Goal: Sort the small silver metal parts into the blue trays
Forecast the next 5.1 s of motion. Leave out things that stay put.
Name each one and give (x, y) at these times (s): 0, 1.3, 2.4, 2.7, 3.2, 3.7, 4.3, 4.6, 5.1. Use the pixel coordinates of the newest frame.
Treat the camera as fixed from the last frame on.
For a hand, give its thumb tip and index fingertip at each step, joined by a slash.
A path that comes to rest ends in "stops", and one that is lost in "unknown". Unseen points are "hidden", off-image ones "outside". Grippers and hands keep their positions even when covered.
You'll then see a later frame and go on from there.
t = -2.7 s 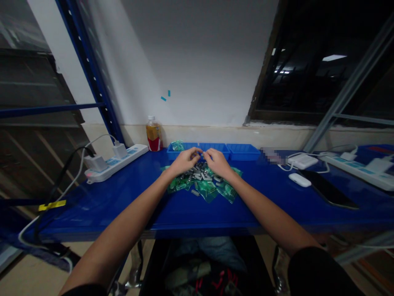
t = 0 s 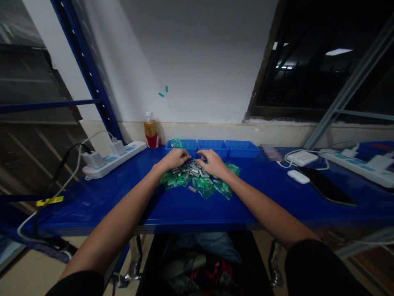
small silver metal part: (189, 156) (199, 149) (198, 150) (200, 151) (198, 148) (216, 144) hidden hidden hidden
left hand: (188, 158)/(189, 160) (199, 150)/(199, 151) (198, 148)/(197, 156) (198, 152)/(200, 150) (198, 151)/(198, 158) (190, 166)/(196, 166) (192, 156)/(193, 156) (191, 156)/(196, 154) (192, 154)/(197, 153)
right hand: (197, 160)/(196, 155) (199, 151)/(200, 153) (199, 155)/(197, 152) (202, 151)/(203, 157) (200, 154)/(198, 151) (217, 144)/(217, 148) (237, 145)/(238, 147) (235, 146)/(236, 148) (231, 145)/(231, 145)

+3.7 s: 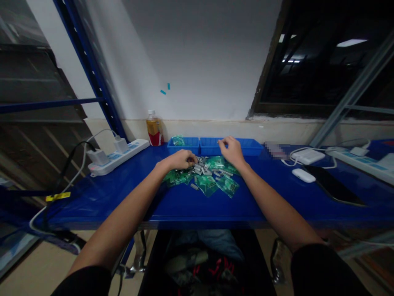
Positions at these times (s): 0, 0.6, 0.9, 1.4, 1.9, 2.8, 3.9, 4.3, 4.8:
small silver metal piece: hidden hidden (199, 151) (198, 150) (201, 149) (213, 141) hidden hidden hidden
left hand: (192, 165)/(198, 165) (194, 155)/(195, 154) (193, 154)/(199, 152) (194, 153)/(199, 151) (200, 149)/(199, 148) (190, 158)/(192, 159) (200, 150)/(200, 145) (198, 145)/(198, 150) (201, 149)/(201, 147)
right hand: (220, 142)/(220, 146) (240, 144)/(241, 146) (238, 145)/(239, 147) (234, 144)/(233, 144) (202, 153)/(201, 152) (211, 143)/(212, 145) (200, 145)/(200, 150) (200, 150)/(199, 147) (202, 146)/(201, 149)

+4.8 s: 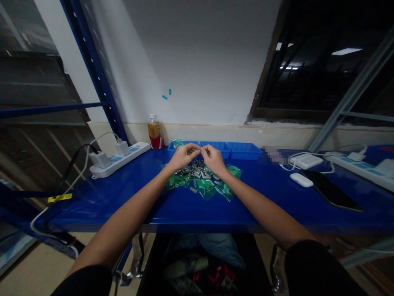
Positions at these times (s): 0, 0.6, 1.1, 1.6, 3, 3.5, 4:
small silver metal part: (201, 149) (220, 142) hidden hidden hidden hidden hidden
small silver metal part: hidden hidden hidden hidden (201, 149) (224, 143) hidden
left hand: (201, 151)/(201, 150) (187, 160)/(190, 160) (184, 162)/(186, 163) (184, 165)/(189, 165) (199, 150)/(199, 151) (193, 157)/(196, 156) (190, 162)/(192, 162)
right hand: (202, 149)/(201, 152) (221, 143)/(221, 145) (237, 146)/(236, 149) (198, 159)/(199, 160) (202, 149)/(201, 153) (219, 143)/(219, 146) (227, 144)/(228, 146)

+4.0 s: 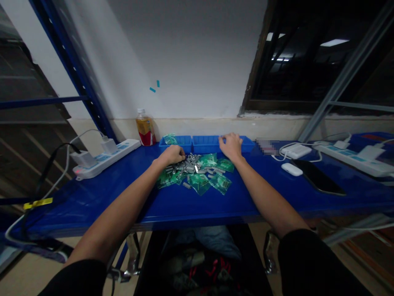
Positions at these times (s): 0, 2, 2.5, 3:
right hand: (219, 138)/(221, 140) (199, 143)/(199, 144) (198, 145)/(197, 146) (197, 142)/(198, 151)

